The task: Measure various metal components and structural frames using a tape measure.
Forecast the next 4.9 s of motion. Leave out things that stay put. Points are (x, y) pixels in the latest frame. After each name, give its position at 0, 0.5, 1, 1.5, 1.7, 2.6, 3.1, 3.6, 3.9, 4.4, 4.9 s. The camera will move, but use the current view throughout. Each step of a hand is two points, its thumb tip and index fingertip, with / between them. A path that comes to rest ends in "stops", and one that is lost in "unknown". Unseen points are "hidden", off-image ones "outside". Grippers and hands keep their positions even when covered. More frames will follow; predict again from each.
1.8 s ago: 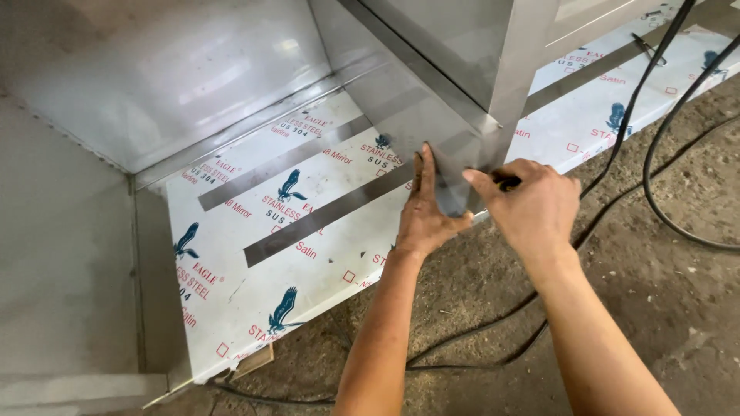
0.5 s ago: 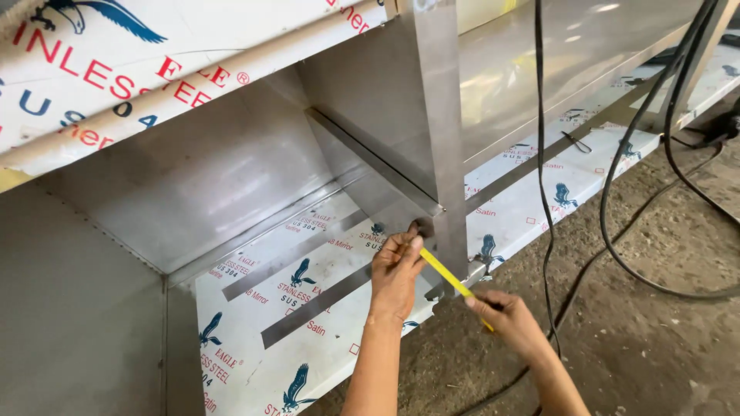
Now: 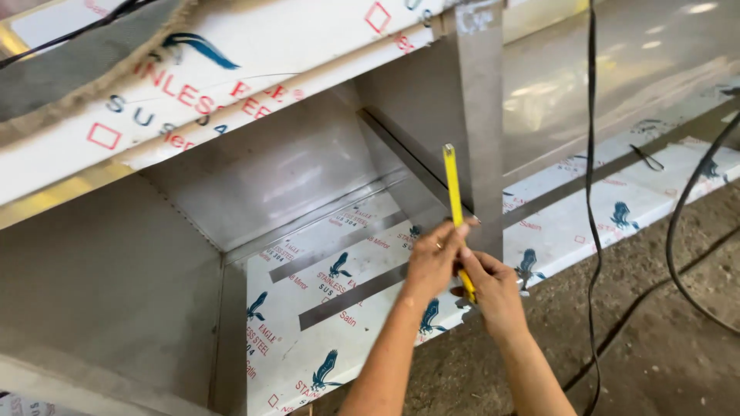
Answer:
yellow tape measure: (467, 281) (466, 300) (472, 296) (466, 290) (464, 290) (469, 290) stops
left hand: (462, 228)/(470, 225) (448, 172)/(458, 167) (456, 155)/(455, 148) (442, 190)/(447, 186) (435, 189)/(440, 186) (434, 184)/(436, 182) stops
right hand: (467, 257)/(454, 264) (458, 279)/(450, 284) (460, 272)/(455, 281) (456, 269)/(450, 279) (454, 269)/(449, 280) (457, 267)/(454, 284) stops

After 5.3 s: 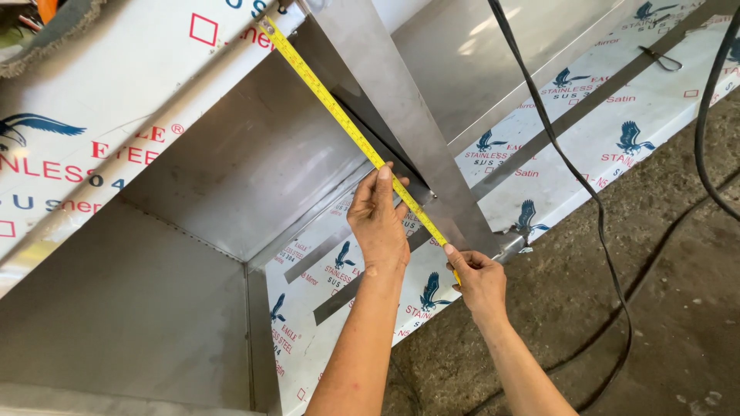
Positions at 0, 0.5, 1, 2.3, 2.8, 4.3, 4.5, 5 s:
yellow tape measure: (458, 273) (459, 274) (461, 273) (484, 257) (480, 260) (483, 271) stops
steel divider panel with folded edge: (370, 162) (370, 162) (370, 162) (370, 162) (370, 162) (386, 168) stops
left hand: (385, 172)/(393, 168) (385, 172)/(393, 169) (385, 172)/(392, 169) (410, 155)/(407, 157) (405, 157)/(405, 159) (460, 219)/(403, 193) (464, 223)/(405, 196) (463, 221)/(406, 201)
right hand: (447, 248)/(450, 263) (448, 249)/(450, 263) (449, 250)/(452, 263) (469, 237)/(473, 249) (466, 240)/(468, 252) (482, 246)/(476, 253) stops

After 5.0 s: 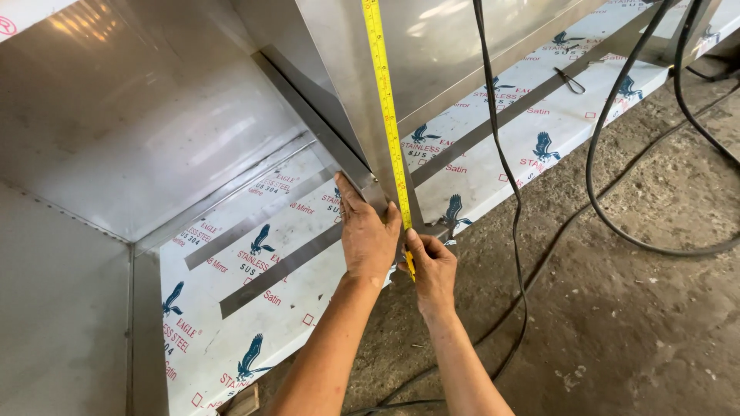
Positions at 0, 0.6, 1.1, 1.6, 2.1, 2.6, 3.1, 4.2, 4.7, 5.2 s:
yellow tape measure: (410, 260) (413, 260) (416, 260) (400, 267) (394, 269) (384, 261) (378, 258) (346, 247) (341, 243) (346, 240)
left hand: (393, 204)/(335, 177) (400, 210)/(332, 181) (405, 217)/(336, 183) (352, 186)/(354, 175) (353, 188)/(353, 182) (344, 182)/(344, 180) (333, 169)/(336, 167) (325, 156)/(328, 152) (329, 151)/(335, 143) (338, 159)/(346, 151)
right hand: (412, 234)/(405, 241) (414, 235)/(408, 241) (419, 236)/(412, 243) (402, 241)/(400, 247) (398, 241)/(397, 249) (382, 239)/(383, 248) (370, 238)/(370, 246) (361, 225)/(362, 231) (364, 219)/(363, 224) (372, 220)/(372, 225)

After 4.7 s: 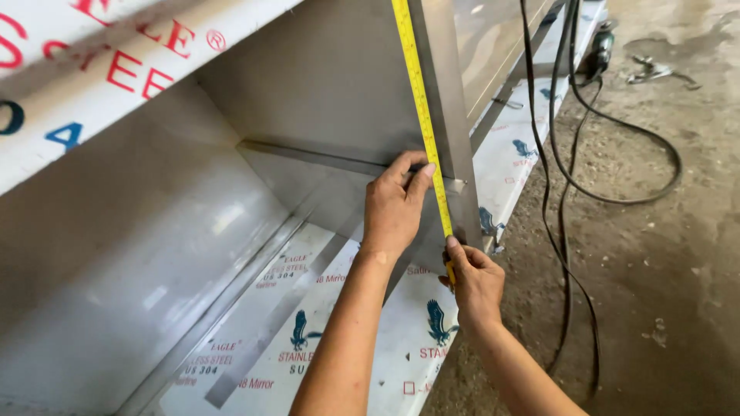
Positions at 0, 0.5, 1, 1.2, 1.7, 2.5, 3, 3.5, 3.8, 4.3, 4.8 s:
left hand: (431, 164)/(428, 159) (432, 175)/(434, 167) (441, 177)/(442, 166) (444, 176)/(443, 167) (444, 175)/(443, 168) (445, 175)/(444, 168) (446, 174)/(445, 168) (446, 173)/(444, 167) (445, 173)/(444, 166) (443, 174)/(443, 167) (444, 190)/(445, 172)

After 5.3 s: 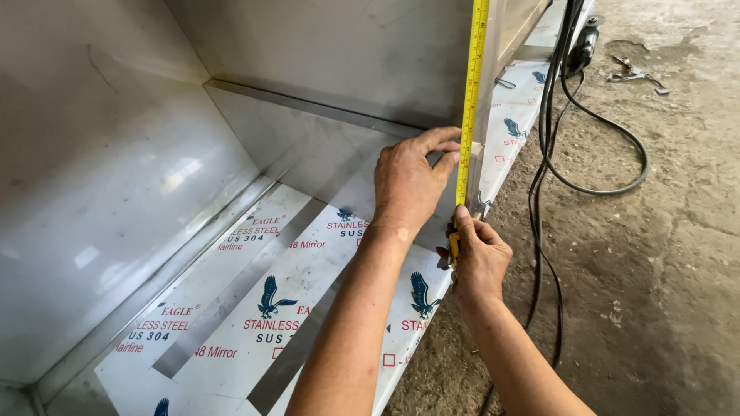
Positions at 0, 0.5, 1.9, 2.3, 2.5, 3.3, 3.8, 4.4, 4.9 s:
left hand: (458, 153)/(459, 130) (455, 152)/(456, 129) (454, 152)/(454, 131) (454, 152)/(454, 131) (454, 152)/(454, 132) (455, 151)/(455, 131) (452, 157)/(451, 136) (437, 241)/(444, 248) (434, 236)/(444, 233)

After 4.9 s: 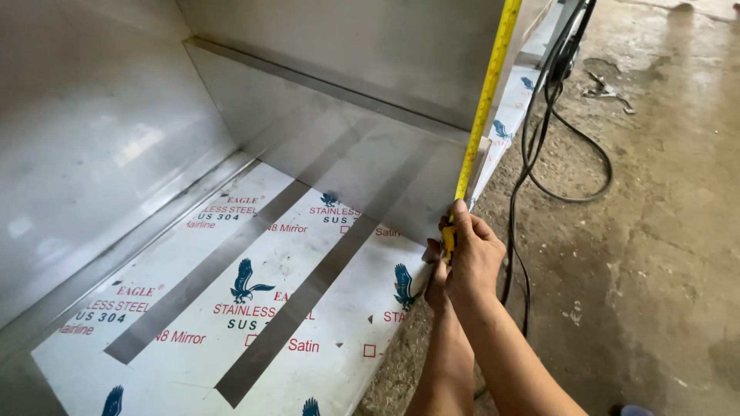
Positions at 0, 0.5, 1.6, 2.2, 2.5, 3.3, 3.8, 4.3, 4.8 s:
left hand: (425, 236)/(434, 233) (437, 247)/(443, 236) (439, 248)/(445, 233) (435, 248)/(442, 231) (434, 249)/(441, 231) (431, 243)/(439, 225) (431, 249)/(441, 230) stops

